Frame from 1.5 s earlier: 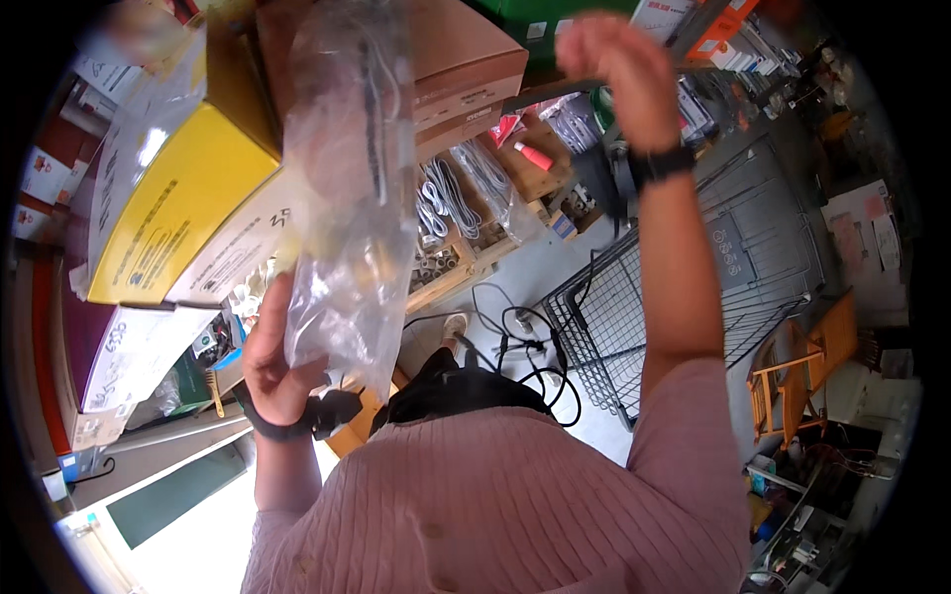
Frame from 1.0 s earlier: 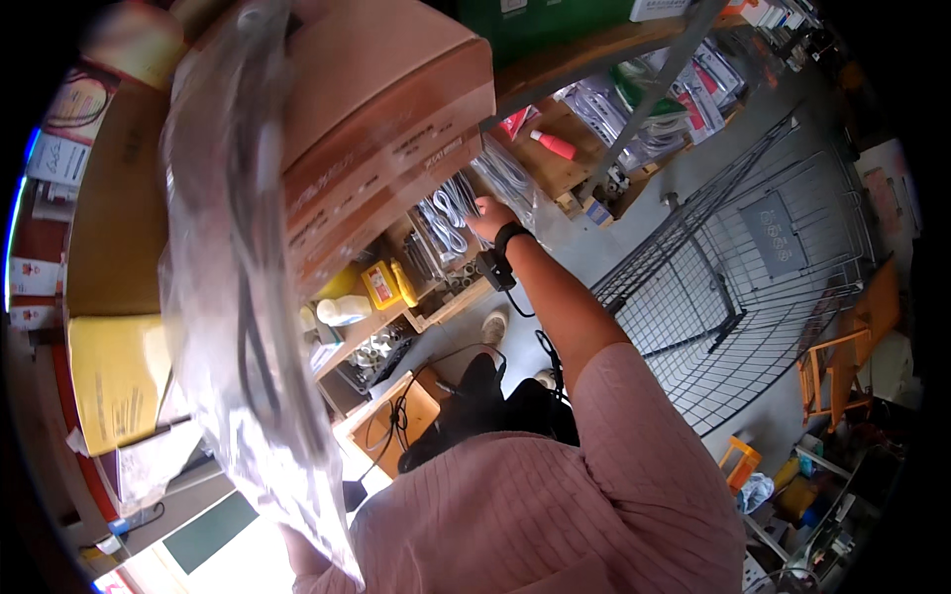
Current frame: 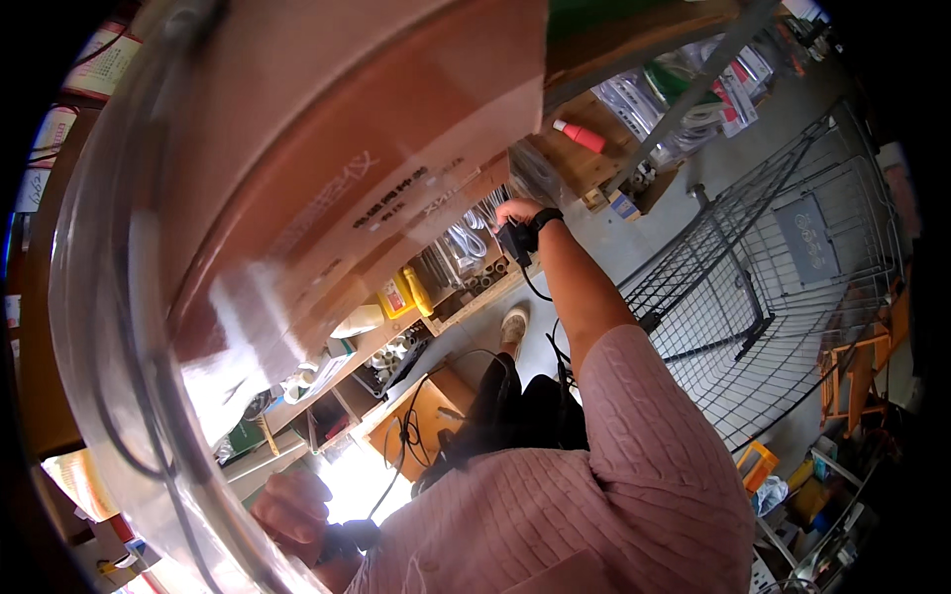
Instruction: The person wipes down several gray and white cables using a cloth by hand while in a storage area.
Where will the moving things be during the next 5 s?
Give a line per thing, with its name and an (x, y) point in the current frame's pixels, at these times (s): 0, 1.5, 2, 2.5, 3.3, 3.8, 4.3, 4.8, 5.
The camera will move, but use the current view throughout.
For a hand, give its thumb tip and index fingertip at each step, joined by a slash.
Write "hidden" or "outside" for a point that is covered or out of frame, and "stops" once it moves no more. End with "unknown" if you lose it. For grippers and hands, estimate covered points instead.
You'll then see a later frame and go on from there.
coiled gray cable: (495, 206) (696, 532) (736, 581) (807, 584) outside (808, 590) outside outside hidden
left hand: (276, 555)/(299, 538) (646, 557)/(702, 555) (702, 549)/(723, 546) outside/(775, 586) outside unknown
right hand: (498, 220)/(499, 225) (672, 582)/(674, 551) unknown

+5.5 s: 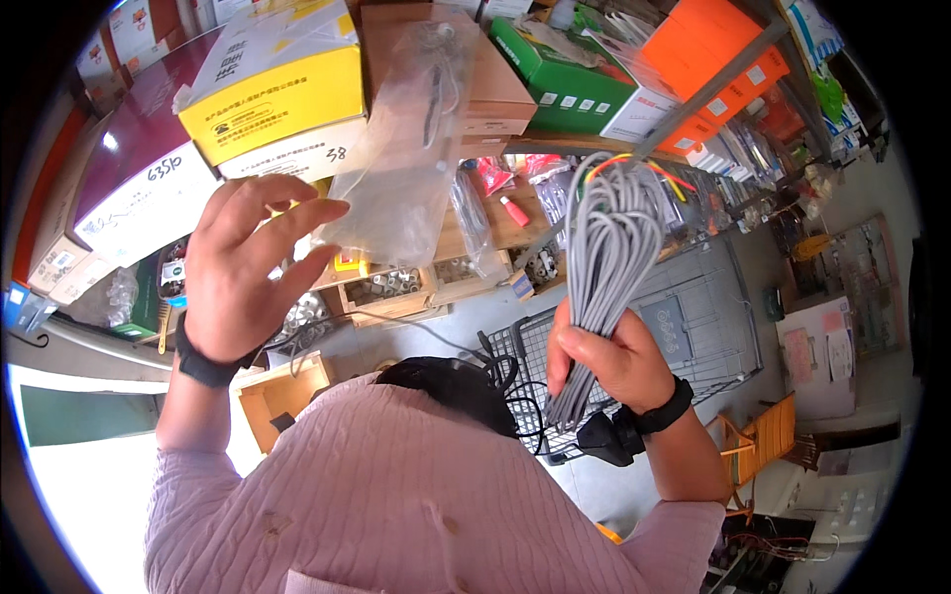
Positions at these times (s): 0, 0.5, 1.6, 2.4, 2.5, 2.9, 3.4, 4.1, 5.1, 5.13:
clear plastic bag: (412, 146) (412, 145) (457, 179) (504, 178) (504, 173) (492, 173) (510, 205) (472, 74) (476, 122) (476, 122)
coiled gray cable: (602, 282) (586, 310) (540, 290) (553, 296) (548, 293) (569, 277) (556, 273) (529, 287) (536, 266) (535, 271)
left hand: (318, 253)/(324, 213) (333, 251)/(356, 221) (477, 150)/(491, 137) (592, 163)/(586, 158) (594, 160)/(590, 155) (555, 134)/(554, 129) (560, 167)/(570, 151) (554, 191)/(570, 178) (508, 255)/(524, 241) (505, 256)/(520, 243)
right hand: (567, 336)/(563, 350) (550, 380)/(548, 384) (523, 325)/(518, 321) (533, 355)/(528, 350) (529, 347)/(524, 350) (545, 313)/(534, 313) (528, 280)/(524, 295) (509, 305)/(500, 324) (511, 276)/(493, 291) (506, 281)/(487, 294)

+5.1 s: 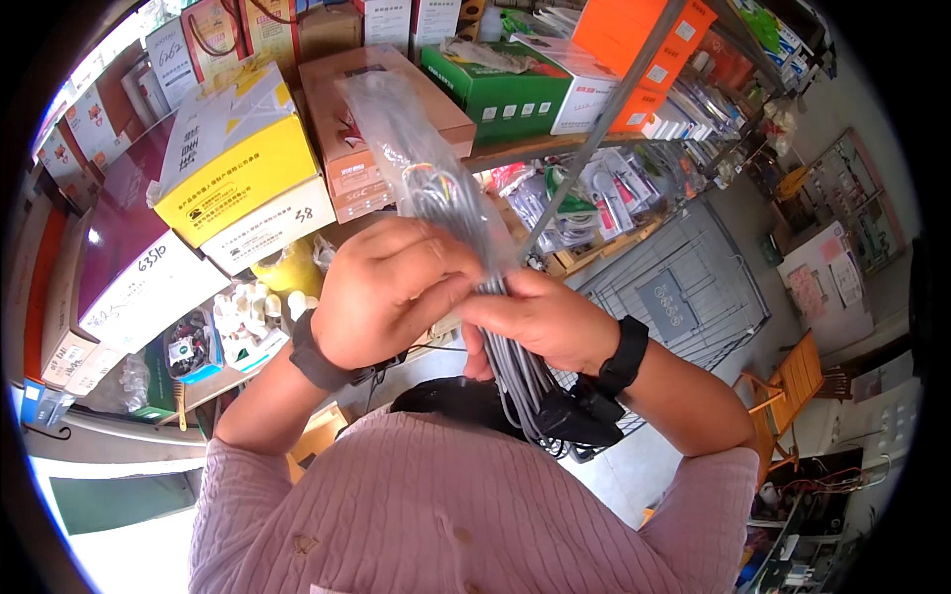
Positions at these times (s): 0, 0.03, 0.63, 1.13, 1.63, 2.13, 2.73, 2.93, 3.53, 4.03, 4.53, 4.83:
clear plastic bag: (416, 163) (417, 163) (412, 179) (395, 180) (402, 185) (417, 177) (387, 181) (391, 179) (394, 162) (439, 158) (482, 199) (505, 218)
coiled gray cable: (487, 290) (488, 294) (478, 299) (452, 299) (469, 295) (457, 290) (447, 281) (437, 252) (449, 277) (482, 293) (497, 272) (497, 273)
left hand: (458, 286)/(466, 272) (456, 288)/(464, 274) (386, 208)/(420, 208) (439, 212)/(468, 224) (352, 200)/(465, 180) (397, 203)/(421, 187) (435, 305)/(451, 279) (446, 312)/(462, 286) (386, 246)/(417, 223) (432, 209)/(465, 197) (476, 185)/(493, 165) (494, 195)/(506, 180)
right hand: (465, 305)/(455, 320) (462, 310)/(451, 324) (460, 313)/(458, 320) (474, 315)/(429, 301) (497, 371)/(450, 328) (471, 369)/(450, 331) (449, 364)/(432, 314) (441, 324)/(425, 284) (449, 344)/(473, 234) (505, 370)/(514, 254) (534, 378)/(526, 275) (531, 372)/(519, 281)

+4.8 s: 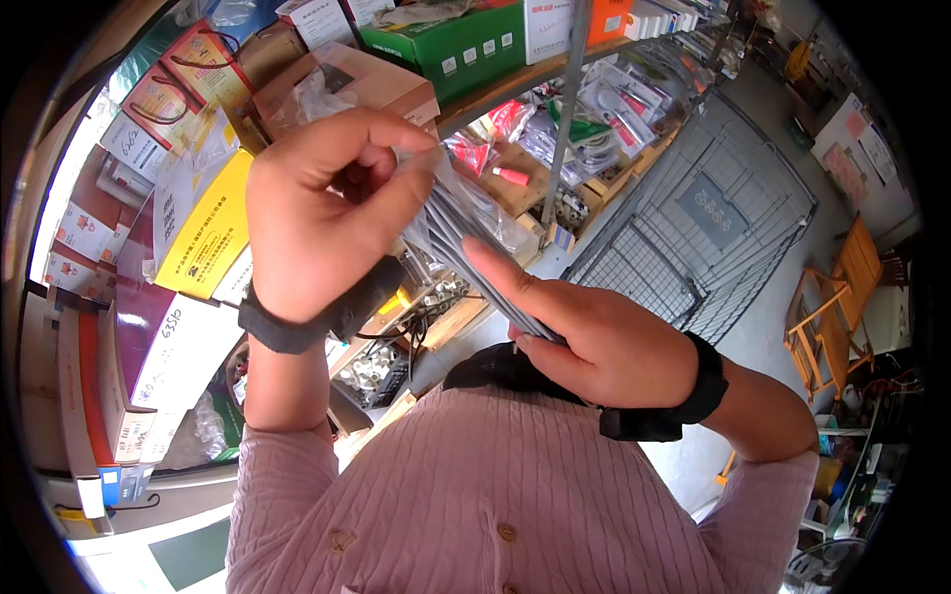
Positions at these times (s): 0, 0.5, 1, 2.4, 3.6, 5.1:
clear plastic bag: (434, 186) (392, 145) (352, 143) (626, 295) (481, 305) (433, 259)
coiled gray cable: (461, 245) (467, 206) (405, 232) (602, 289) hidden (424, 222)
left hand: (414, 165)/(417, 145) (473, 250)/(484, 237) (425, 227)/(430, 211) (599, 250)/(608, 246) (467, 264)/(493, 302) (442, 257)/(447, 247)
right hand: (531, 344)/(487, 246) (480, 278)/(489, 208) (496, 348)/(490, 202) (658, 259)/(618, 251) (490, 279)/(475, 269) (621, 367)/(626, 360)

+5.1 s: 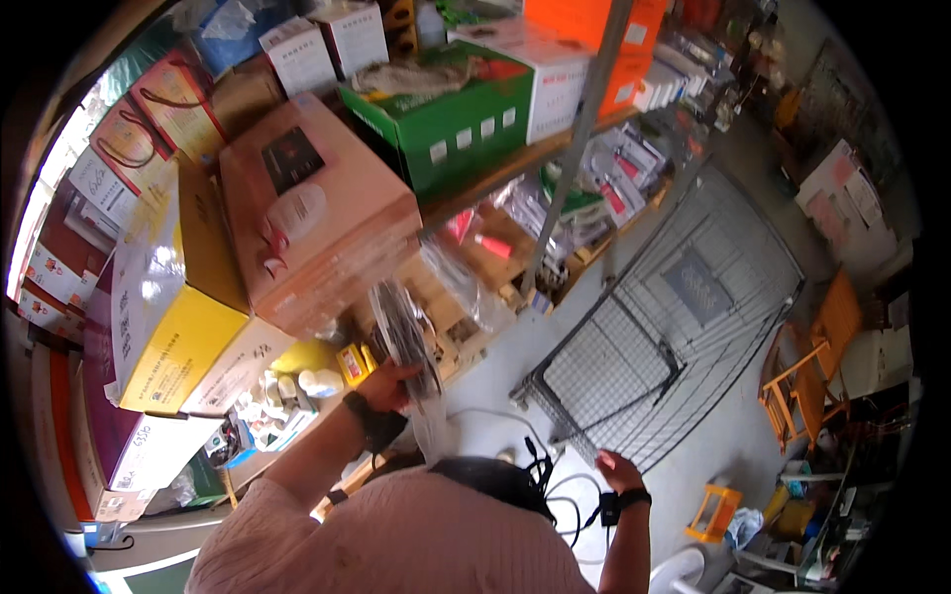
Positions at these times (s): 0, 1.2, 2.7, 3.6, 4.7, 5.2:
clear plastic bag: (410, 356) (427, 283) (438, 284) stops
coiled gray cable: (401, 334) (423, 277) (433, 277) stops
dirty beige cloth: (413, 76) hidden (597, 326) (630, 453) (640, 442) (658, 398)
metal shopping cart: (657, 327) (657, 327) (657, 327) (657, 327) (674, 310) (691, 285)
left hand: (419, 365)/(425, 352) (434, 320)/(437, 309) (609, 300)/(622, 295) (552, 395)/(568, 376) (560, 381)/(578, 358) (589, 324)/(603, 313)
right hand: (597, 461)/(602, 452) (617, 471)/(619, 464) (688, 470)/(693, 450) (649, 454)/(648, 453) (652, 451)/(650, 436) (668, 409)/(664, 397)

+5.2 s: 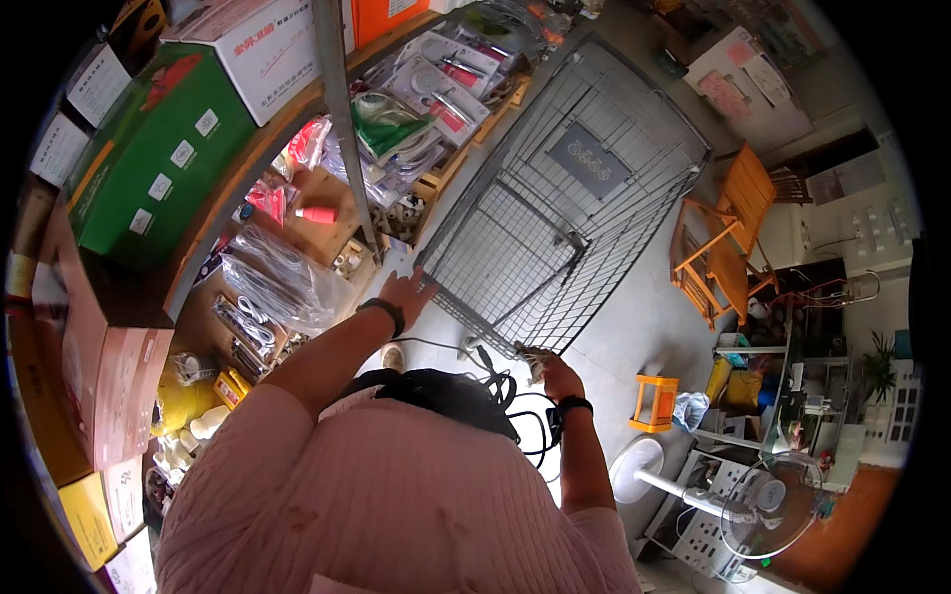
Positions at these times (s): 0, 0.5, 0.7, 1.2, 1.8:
dirty beige cloth: (532, 361) (556, 298) (570, 275) (594, 233) (592, 220)
metal shopping cart: (554, 205) (570, 182) (579, 172) (582, 150) (579, 155)
left hand: (415, 307)/(433, 286) (449, 228)/(463, 212) (463, 204)/(484, 190) (501, 168)/(514, 156) (367, 234)/(367, 228)
right hand: (545, 372)/(539, 358) (567, 304)/(565, 292) (580, 280)/(577, 270) (606, 241)/(599, 230) (599, 226)/(591, 216)

